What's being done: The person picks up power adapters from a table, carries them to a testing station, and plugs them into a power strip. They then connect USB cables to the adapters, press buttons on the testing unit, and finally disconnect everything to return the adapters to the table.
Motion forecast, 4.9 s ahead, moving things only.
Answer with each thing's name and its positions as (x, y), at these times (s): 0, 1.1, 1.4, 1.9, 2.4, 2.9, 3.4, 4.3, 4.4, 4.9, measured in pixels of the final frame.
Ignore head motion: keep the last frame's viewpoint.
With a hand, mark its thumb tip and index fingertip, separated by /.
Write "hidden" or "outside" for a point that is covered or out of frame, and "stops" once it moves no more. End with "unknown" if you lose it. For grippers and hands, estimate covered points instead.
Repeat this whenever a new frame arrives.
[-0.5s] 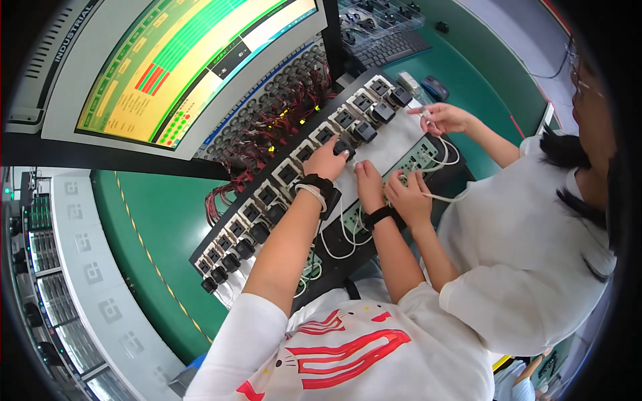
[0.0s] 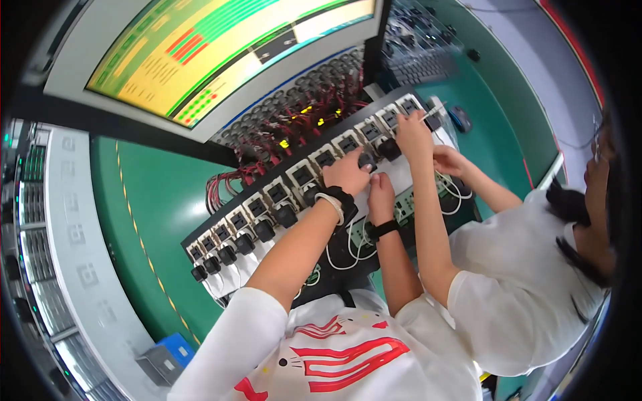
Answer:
black power adapter: (264, 231) (249, 273) (278, 312) (278, 321) (223, 319) (162, 309) (290, 270) stops
black power adapter: (245, 244) (245, 244) (245, 244) (245, 244) (245, 244) (245, 244) (246, 275) (250, 332) (239, 341) (195, 350)
white USB cable: hidden (276, 300) (293, 284) (291, 292) (292, 302) (307, 284) (286, 274) (320, 278) stops
white USB cable: hidden hidden (272, 273) (272, 273) (272, 273) (272, 273) (267, 285) (258, 309) (253, 319) (253, 318)
left hand: (369, 168)/(359, 148) (261, 313)/(243, 291) (280, 323)/(276, 304) (277, 330)/(272, 317) (248, 356)/(247, 330) (164, 305)/(157, 287) (266, 238)/(268, 224) (253, 328)/(247, 322) (245, 339)/(240, 333) (205, 348)/(204, 340)
right hand: (374, 176)/(371, 181) (258, 286)/(249, 256) (277, 319)/(287, 303) (274, 324)/(284, 318) (257, 347)/(261, 341) (313, 305)/(314, 304) (290, 281)/(292, 273) (250, 326)/(256, 322) (243, 337)/(250, 333) (279, 307)/(289, 306)

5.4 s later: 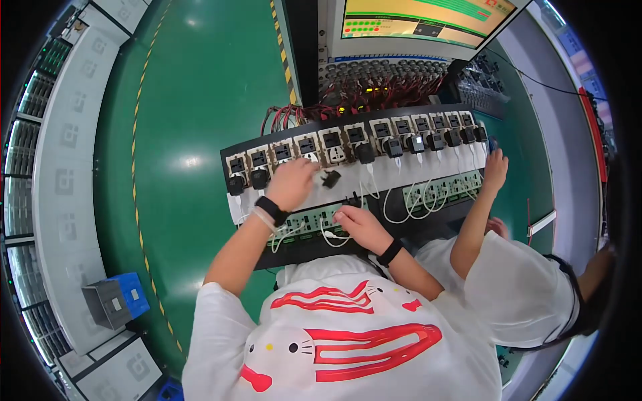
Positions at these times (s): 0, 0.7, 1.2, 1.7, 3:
black power adapter: hidden hidden (258, 280) (265, 291) (334, 186)
white USB cable: (278, 239) (299, 245) (296, 241) (295, 243) (298, 249)
left hand: (308, 178)/(314, 168) (283, 227)/(291, 210) (258, 291)/(251, 273) (262, 297)/(256, 280) (265, 183)/(257, 169)
right hand: (338, 216)/(337, 222) (289, 218)/(286, 214) (266, 285)/(274, 284) (274, 294)/(272, 282) (308, 242)/(311, 243)

